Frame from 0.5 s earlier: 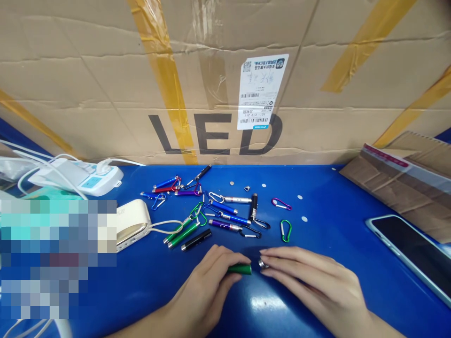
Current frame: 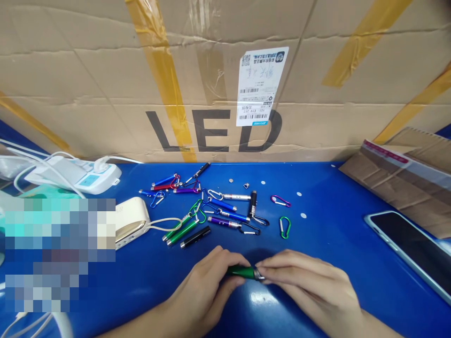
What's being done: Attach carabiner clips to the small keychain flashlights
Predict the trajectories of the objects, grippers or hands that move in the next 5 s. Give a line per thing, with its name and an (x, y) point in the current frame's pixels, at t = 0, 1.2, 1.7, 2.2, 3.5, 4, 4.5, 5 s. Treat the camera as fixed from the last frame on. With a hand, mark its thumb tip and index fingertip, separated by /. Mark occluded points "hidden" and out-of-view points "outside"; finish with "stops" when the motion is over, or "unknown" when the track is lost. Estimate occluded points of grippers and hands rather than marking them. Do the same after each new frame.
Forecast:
green keychain flashlight: (242, 272) (242, 294) (239, 280) (232, 265) (221, 266) (224, 281) (225, 279) (235, 285)
silver flashlight end cap: (259, 275) (253, 296) (250, 281) (247, 267) (223, 257) (226, 275) (228, 275) (245, 281)
green carabiner clip: (285, 227) (285, 227) (285, 227) (287, 231) (247, 275) (249, 285) (247, 282) (249, 274)
left hand: (238, 274)/(250, 269) (233, 282)/(239, 307) (243, 281)/(248, 286) (238, 269)/(241, 265) (238, 273)/(234, 273) (237, 278)/(234, 284) (238, 280)/(233, 289) (242, 283)/(241, 294)
right hand: (275, 278)/(260, 278) (248, 295)/(256, 328) (246, 285)/(259, 304) (275, 243)/(272, 220) (258, 277)/(249, 280) (257, 295)/(242, 275) (258, 287)/(246, 286) (260, 283)/(241, 277)

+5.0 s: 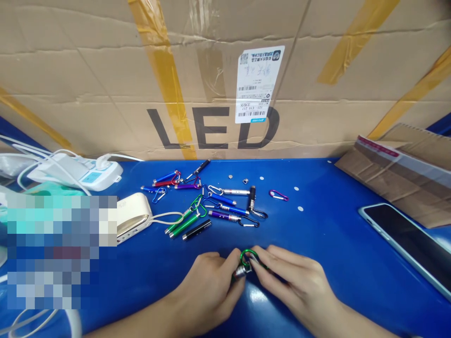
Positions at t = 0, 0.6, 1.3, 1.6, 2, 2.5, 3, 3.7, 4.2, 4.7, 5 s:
green keychain flashlight: (236, 273) (233, 264) (222, 242) (216, 233) (199, 227) (196, 226) stops
silver flashlight end cap: (245, 269) (238, 258) (228, 240) (224, 229) hidden hidden hidden hidden hidden hidden hidden
green carabiner clip: (249, 258) (250, 253) (231, 237) (231, 235) (213, 229) (211, 226) (209, 223) stops
purple carabiner clip: (278, 195) (278, 195) (278, 195) (275, 194) (272, 216) (271, 214) (272, 219) (272, 219) (272, 219) (272, 219) hidden
black flashlight with carabiner: (202, 166) (202, 166) (202, 166) (202, 166) (202, 166) (202, 166) (202, 166) (202, 167) (201, 168) (197, 172) (186, 173)
blue keychain flashlight: (166, 177) (166, 177) (166, 177) (166, 177) (166, 177) (166, 177) (166, 177) (152, 179) (143, 174) stops
left hand: (242, 270)/(242, 280) (241, 261)/(237, 272) (231, 242)/(226, 245) (218, 232)/(214, 228) (196, 225)/(208, 216) (222, 242)/(237, 226) (232, 259)/(238, 245) (249, 284)/(249, 279) (246, 281)/(249, 276) (247, 277)/(249, 268) (243, 268)/(249, 262)
right hand: (260, 266)/(242, 262) (259, 260)/(248, 270) (266, 236)/(260, 211) (272, 216)/(274, 191) (275, 217)/(272, 218) (268, 216)/(264, 209) (212, 182)/(204, 177) (167, 191)/(159, 173) (207, 165)/(193, 164) (201, 174)/(197, 172) (180, 182)/(174, 171)

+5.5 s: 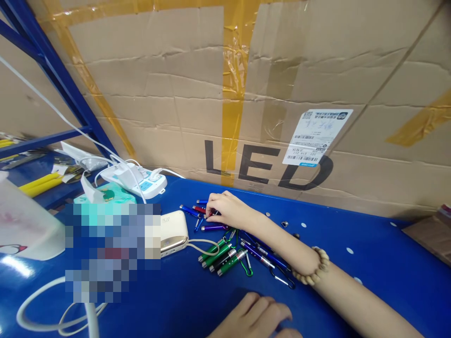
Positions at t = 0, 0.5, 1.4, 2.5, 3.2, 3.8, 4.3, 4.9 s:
black flashlight with carabiner: hidden hidden (231, 199) (220, 204) stops
red keychain flashlight: (201, 210) (196, 201) (202, 206) stops
black flashlight without clip: (223, 260) (223, 260) (223, 260) (223, 260) (219, 255) (222, 241) (224, 230) (224, 230)
green keychain flashlight: (216, 255) (216, 255) (216, 255) (216, 255) (218, 248) (217, 228) (203, 234) (203, 234)
left hand: outside/(297, 336) outside outside outside outside/(295, 337) outside/(298, 337) outside/(296, 337) (290, 337)/(293, 333)
right hand: (207, 220)/(209, 219) (211, 191)/(204, 192) (237, 204)/(233, 201) (208, 244)/(203, 239) (233, 261)/(214, 246) (224, 230)/(222, 228) (235, 207)/(226, 212) (246, 218)/(232, 217)

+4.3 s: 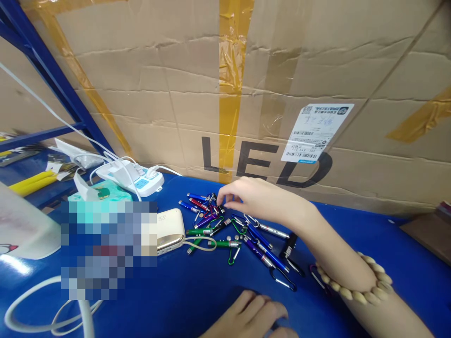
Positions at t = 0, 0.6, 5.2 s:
right hand: (232, 205)/(222, 210) (243, 215)/(229, 214) unknown

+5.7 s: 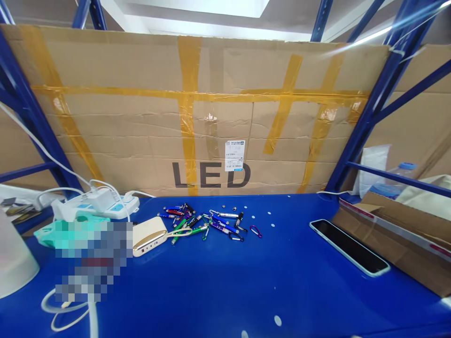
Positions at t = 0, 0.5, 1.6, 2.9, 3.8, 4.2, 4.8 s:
green keychain flashlight: (180, 224) (180, 224) (199, 235) (203, 265) (193, 263) (194, 265) (198, 267)

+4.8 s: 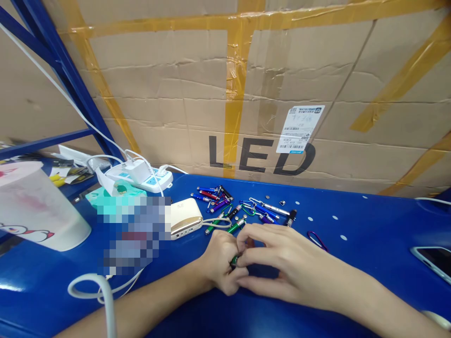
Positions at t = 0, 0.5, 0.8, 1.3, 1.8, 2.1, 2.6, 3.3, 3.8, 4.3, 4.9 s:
green keychain flashlight: (235, 261) (245, 278) (243, 269) (232, 245) (234, 249) (242, 267) (243, 270) (239, 256) (232, 249) (233, 251) (242, 264)
left hand: (250, 268)/(232, 265) (245, 283)/(242, 278) (242, 276)/(240, 271) (238, 248)/(230, 251) (241, 254)/(232, 257) (241, 274)/(240, 271) (242, 278)/(242, 274) (241, 264)/(236, 264) (239, 254)/(230, 255) (241, 257)/(232, 256) (240, 273)/(240, 270)
right hand: (240, 279)/(239, 277) (249, 215)/(241, 215) (248, 218)/(246, 218) (244, 238)/(241, 238) (248, 252)/(238, 255) (248, 215)/(239, 217) (246, 218)/(245, 217) (246, 221)/(247, 220) (242, 246)/(237, 248) (248, 255)/(240, 264) (276, 203)/(269, 203)

